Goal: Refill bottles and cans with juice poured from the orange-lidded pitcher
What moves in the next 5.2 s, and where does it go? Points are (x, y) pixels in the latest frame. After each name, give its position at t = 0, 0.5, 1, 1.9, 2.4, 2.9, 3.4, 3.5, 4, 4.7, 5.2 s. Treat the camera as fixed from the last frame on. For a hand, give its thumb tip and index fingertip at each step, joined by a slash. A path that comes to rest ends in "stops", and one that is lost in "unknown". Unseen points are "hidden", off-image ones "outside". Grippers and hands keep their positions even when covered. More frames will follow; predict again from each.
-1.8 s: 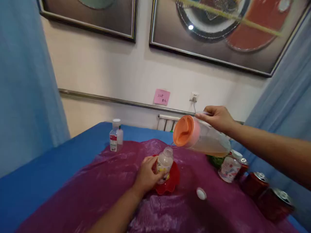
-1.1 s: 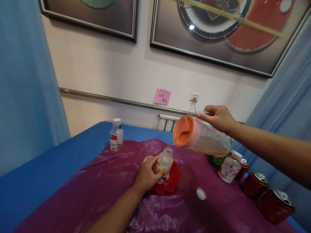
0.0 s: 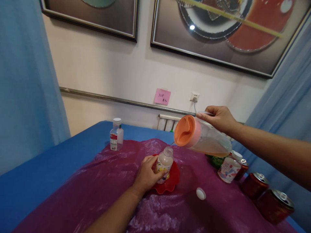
clear pitcher with orange lid: (203, 137) (203, 137) (203, 137) (197, 143) (190, 150) (194, 149) stops
wide white bottle cap: (201, 194) (201, 194) (201, 194) (201, 194) (201, 194) (201, 194) (201, 192) (200, 192) (187, 170) (177, 148) (173, 152)
right hand: (195, 115)/(210, 120) (196, 115)/(211, 120) (196, 115)/(212, 121) (197, 122)/(207, 128) (205, 137)/(206, 148) (212, 145)/(208, 148) (202, 194)/(200, 186) (202, 196)/(198, 188) (187, 173)/(187, 165) (179, 149)/(184, 147) (174, 154)/(176, 146)

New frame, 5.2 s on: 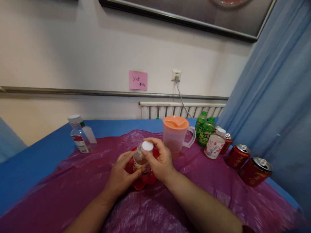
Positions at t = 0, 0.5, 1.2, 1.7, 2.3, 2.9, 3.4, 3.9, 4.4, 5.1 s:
right hand: (143, 152)/(146, 141) (142, 155)/(145, 143) (147, 155)/(145, 141) (143, 155)/(146, 142) (143, 158)/(149, 141) (145, 158)/(148, 139) (147, 158)/(150, 139) (148, 158)/(150, 140) (145, 159)/(151, 141) (145, 158)/(149, 144)

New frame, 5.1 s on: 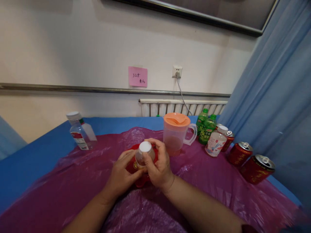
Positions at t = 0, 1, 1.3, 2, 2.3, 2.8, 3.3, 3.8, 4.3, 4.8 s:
round bottle with white and yellow label: (143, 159) (142, 156) (141, 157) (141, 156) (142, 156) (143, 156) (143, 156) (145, 154) (154, 148) (225, 152)
wide white bottle cap: (145, 147) (143, 142) (141, 142) (141, 142) (141, 143) (142, 143) (142, 143) (145, 140) (160, 129) (239, 137)
left hand: (146, 167)/(142, 153) (144, 164)/(138, 150) (143, 164)/(136, 151) (141, 163)/(135, 151) (140, 164)/(136, 150) (140, 165)/(137, 152) (141, 165)/(137, 151) (140, 164)/(137, 150) (133, 156)/(135, 148) (133, 155)/(133, 148)
right hand: (145, 155)/(149, 142) (156, 150)/(153, 138) (149, 154)/(149, 139) (142, 158)/(147, 140) (136, 165)/(145, 140) (135, 165)/(145, 141) (136, 165)/(145, 141) (137, 161)/(150, 138) (145, 151)/(162, 130) (220, 147)/(234, 141)

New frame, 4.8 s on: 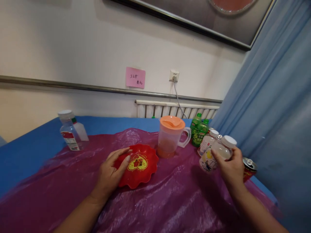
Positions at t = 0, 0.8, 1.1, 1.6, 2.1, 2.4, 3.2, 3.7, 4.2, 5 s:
round bottle with white and yellow label: (216, 155) (217, 157) (220, 162) (219, 158) stops
wide white bottle cap: (229, 142) (225, 144) (229, 148) (228, 147) (226, 146) stops
flat clear bottle with red label and green neck band: (73, 133) (73, 133) (73, 133) (73, 133) (66, 145) (65, 129) (128, 156) (129, 154) stops
small white bottle cap: (65, 113) (65, 113) (65, 113) (65, 113) (81, 114) (92, 114) (149, 152) stops
left hand: (129, 157)/(129, 150) (128, 156)/(128, 150) (124, 160)/(127, 153) (125, 162)/(126, 156) (123, 165)/(126, 160) (117, 162)/(118, 153) (120, 161)/(126, 147) (121, 158)/(127, 147) (121, 159)/(126, 145) (123, 160)/(128, 145)
right hand: (212, 150)/(224, 145) (212, 150)/(229, 147) (214, 162)/(229, 153) (92, 151)/(85, 142) (51, 131)/(53, 122) (77, 118)/(80, 109) (149, 152)/(147, 146) (150, 154)/(147, 147) (148, 157)/(149, 143) (152, 156)/(149, 143)

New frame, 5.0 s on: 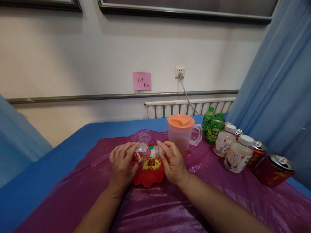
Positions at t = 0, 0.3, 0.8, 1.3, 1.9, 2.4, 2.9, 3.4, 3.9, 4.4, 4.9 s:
clear pitcher with orange lid: (180, 133) (180, 133) (180, 133) (180, 133) (180, 133) (179, 137) (176, 134) (173, 124) (168, 122) (165, 122) (165, 122)
flat clear bottle with red label and green neck band: (141, 153) (141, 153) (142, 153) (135, 150) (138, 151) (143, 153) (146, 153) (148, 156) stops
small white bottle cap: (159, 151) (159, 151) (163, 151) (171, 143) (181, 170) (183, 175) stops
left hand: (136, 158)/(139, 145) (135, 158)/(138, 145) (136, 158)/(137, 145) (139, 156)/(126, 142) (141, 157)/(132, 148) (144, 158)/(136, 147) (145, 160)/(137, 148) (146, 162)/(139, 149) stops
right hand: (162, 155)/(157, 142) (162, 158)/(157, 144) (163, 155)/(161, 143) (171, 145)/(173, 139) (181, 173)/(184, 173) (198, 133)/(198, 134) (190, 116)/(196, 126) (173, 98)/(188, 105) (162, 96)/(179, 100) (155, 100)/(176, 101) (154, 101)/(175, 101)

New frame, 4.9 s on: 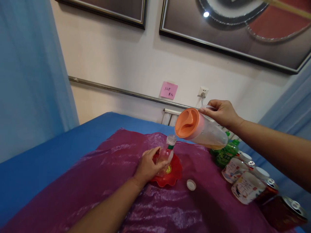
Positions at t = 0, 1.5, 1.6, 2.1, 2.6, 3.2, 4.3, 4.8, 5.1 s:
clear pitcher with orange lid: (201, 129) (203, 128) (203, 128) (203, 128) (204, 128) (205, 127) (206, 128) stops
right hand: (198, 110)/(212, 115) (198, 108)/(215, 112) (198, 108)/(215, 112) (199, 108)/(216, 112) (200, 107)/(217, 111) stops

